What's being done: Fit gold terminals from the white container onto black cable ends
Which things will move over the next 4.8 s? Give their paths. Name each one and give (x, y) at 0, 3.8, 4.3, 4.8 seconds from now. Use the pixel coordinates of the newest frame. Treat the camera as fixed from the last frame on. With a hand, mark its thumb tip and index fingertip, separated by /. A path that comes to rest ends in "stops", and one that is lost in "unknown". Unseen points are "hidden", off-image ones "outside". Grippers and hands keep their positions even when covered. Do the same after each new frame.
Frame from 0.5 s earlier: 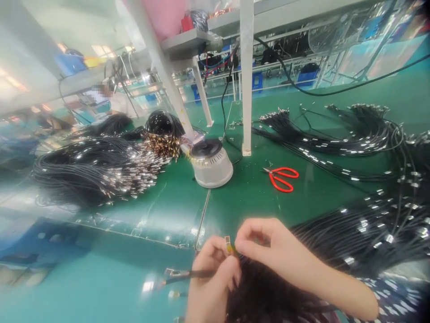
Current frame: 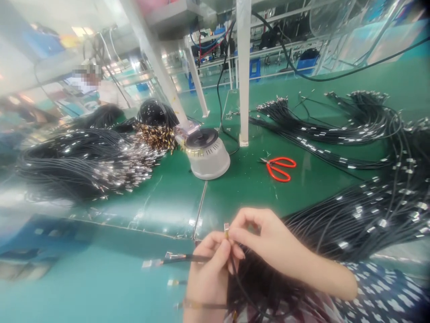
bunch of black cables: (188, 258) hidden (194, 250) (195, 250)
right hand: (228, 231)/(235, 242) (199, 150)/(201, 154) (198, 146)/(202, 150) (196, 149)/(200, 148)

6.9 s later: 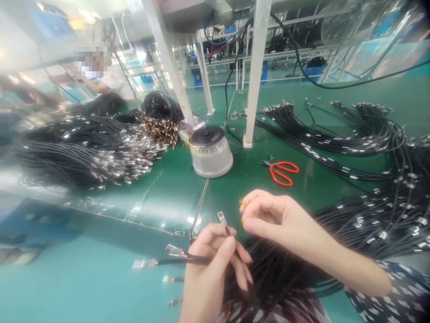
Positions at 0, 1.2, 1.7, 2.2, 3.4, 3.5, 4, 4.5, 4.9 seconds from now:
black cable with metal plug: (224, 226) (235, 229) (233, 228) (231, 228) (230, 231) (232, 233) (232, 237) hidden hidden
bunch of black cables: (188, 259) (191, 268) (191, 266) (188, 259) (190, 252) (191, 253) (189, 248) (192, 249) (193, 251)
small yellow tape piece: (241, 221) (236, 228) (234, 227) (233, 225) hidden hidden hidden hidden hidden
small yellow tape piece: (242, 205) (238, 207) (237, 208) (238, 211) (233, 216) (231, 210) (228, 205) (219, 215) (235, 207)
left hand: (234, 235)/(234, 235) (239, 244)/(235, 221) (234, 237)/(234, 224) (228, 229)/(235, 236) (236, 237)/(230, 245) (235, 237)/(236, 248) (232, 235)/(238, 243) (256, 260)/(253, 280) (240, 243)/(239, 250)
right hand: (244, 224)/(249, 228) (238, 230)/(248, 234) (236, 230)/(244, 234) (238, 225)/(241, 239) (230, 231)/(236, 237) (227, 235)/(231, 234) (234, 229)/(235, 241) (216, 255)/(217, 247) (236, 226)/(245, 233)

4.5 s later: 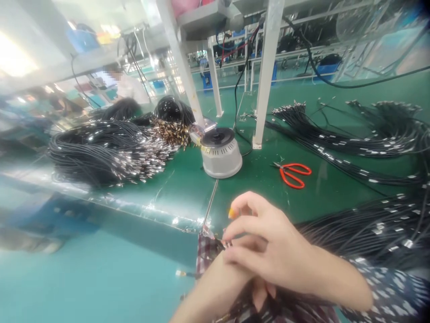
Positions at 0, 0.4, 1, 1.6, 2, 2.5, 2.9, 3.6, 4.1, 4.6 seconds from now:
black cable with metal plug: hidden (251, 240) (240, 231) (252, 237) (254, 239) (254, 239) (253, 239) (240, 233) (237, 232) (238, 230)
bunch of black cables: (205, 244) (206, 246) (207, 249) (207, 252) (208, 253) (208, 253) (208, 257) (201, 254) (202, 248) (205, 243)
small yellow tape piece: (231, 213) (246, 206) (257, 229) (256, 242) (255, 240) (255, 239) (253, 240) (243, 238) (237, 233) (238, 229)
left hand: (268, 258)/(265, 278) (252, 241)/(250, 247) (247, 237)/(247, 242) (252, 244)/(253, 256) (255, 246)/(256, 260) (256, 246)/(256, 258) (256, 244)/(257, 255) (240, 235)/(245, 253) (241, 236)/(235, 247) (243, 233)/(240, 245)
right hand: (228, 250)/(229, 242) (247, 224)/(257, 231) (257, 210)/(255, 214) (258, 246)/(252, 221) (260, 242)/(254, 221) (260, 242)/(253, 223) (257, 240)/(250, 223) (246, 231)/(247, 236) (243, 231)/(250, 238) (239, 226)/(244, 234)

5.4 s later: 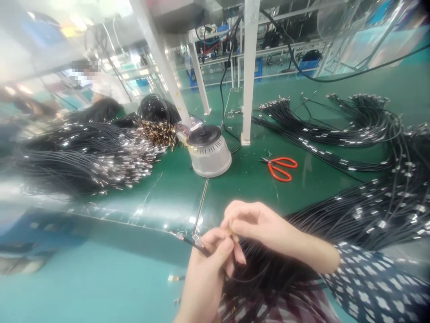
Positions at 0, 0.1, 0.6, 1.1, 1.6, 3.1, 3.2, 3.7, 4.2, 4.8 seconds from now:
black cable with metal plug: (232, 234) (238, 224) hidden hidden hidden hidden hidden hidden hidden hidden
bunch of black cables: (196, 245) (194, 244) (208, 255) (219, 244) hidden hidden hidden hidden hidden hidden
small yellow tape piece: (231, 232) (243, 204) hidden hidden hidden hidden hidden hidden hidden hidden
left hand: (233, 232)/(234, 247) (224, 226)/(236, 234) (249, 246)/(253, 264) (249, 243)/(242, 251) (251, 243)/(251, 255) unknown
right hand: (230, 221)/(228, 231) (241, 201)/(239, 208) (211, 240)/(210, 226) (212, 221)/(209, 223) (219, 244)/(219, 241) (190, 146)/(189, 150) (190, 146)/(189, 150) (190, 143)/(186, 146) (190, 147)/(183, 152) (217, 222)/(252, 254)

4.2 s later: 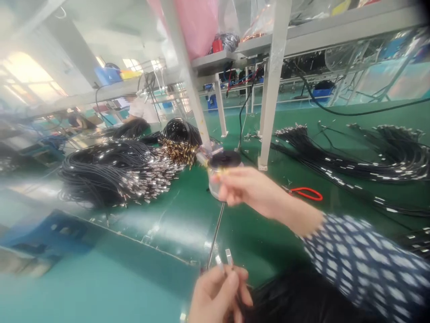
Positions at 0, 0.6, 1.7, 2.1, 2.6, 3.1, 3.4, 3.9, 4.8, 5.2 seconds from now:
black cable with metal plug: hidden (236, 261) (236, 272) (249, 280) (249, 280) (249, 280) (250, 281) (250, 279) (246, 276) (248, 275)
black cable with metal plug: hidden (223, 264) (228, 280) (231, 288) (231, 288) (232, 287) (231, 286) (234, 287) (224, 286) (228, 285)
small yellow tape piece: (221, 172) hidden (257, 268) (252, 286) (251, 285) (251, 286) (251, 287) (251, 285) (249, 279) (248, 277)
small yellow tape piece: hidden (265, 284) (272, 233) (267, 239) (266, 240) (266, 240) (265, 241) (264, 242) (268, 238) (269, 235)
right hand: (218, 175)/(212, 179) (247, 264)/(286, 311) (257, 272)/(261, 249) (253, 288)/(258, 261) (254, 293)/(262, 265) (253, 291)/(262, 266) (253, 288)/(263, 265) (255, 284)/(261, 267) (252, 282)/(262, 257) (251, 274)/(261, 249)

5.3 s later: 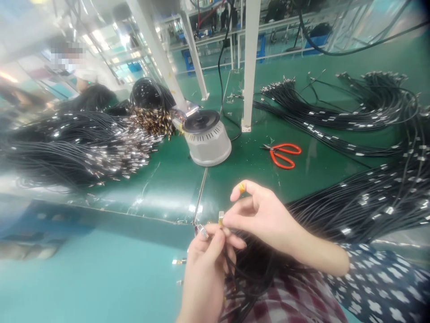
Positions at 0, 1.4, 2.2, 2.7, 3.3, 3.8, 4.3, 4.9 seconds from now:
black cable with metal plug: (204, 232) (208, 222) (217, 220) (206, 226) (211, 236) (194, 230) (209, 223) (222, 224)
small yellow tape piece: (242, 188) (237, 185) (243, 193) (234, 225) hidden hidden (232, 216) (223, 227)
left hand: (226, 226)/(225, 240) (228, 224)/(229, 243) (225, 232)/(227, 239) (229, 230)/(224, 224) (232, 237)/(234, 242) (222, 225)/(218, 237) (219, 226)/(217, 232) (231, 236)/(230, 236)
right hand: (223, 221)/(236, 201) (222, 205)/(229, 198) (233, 212)/(230, 210) (254, 244)/(253, 250) (250, 242)/(262, 250) (240, 223)/(228, 204) (231, 222)/(241, 204) (222, 228)/(233, 207)

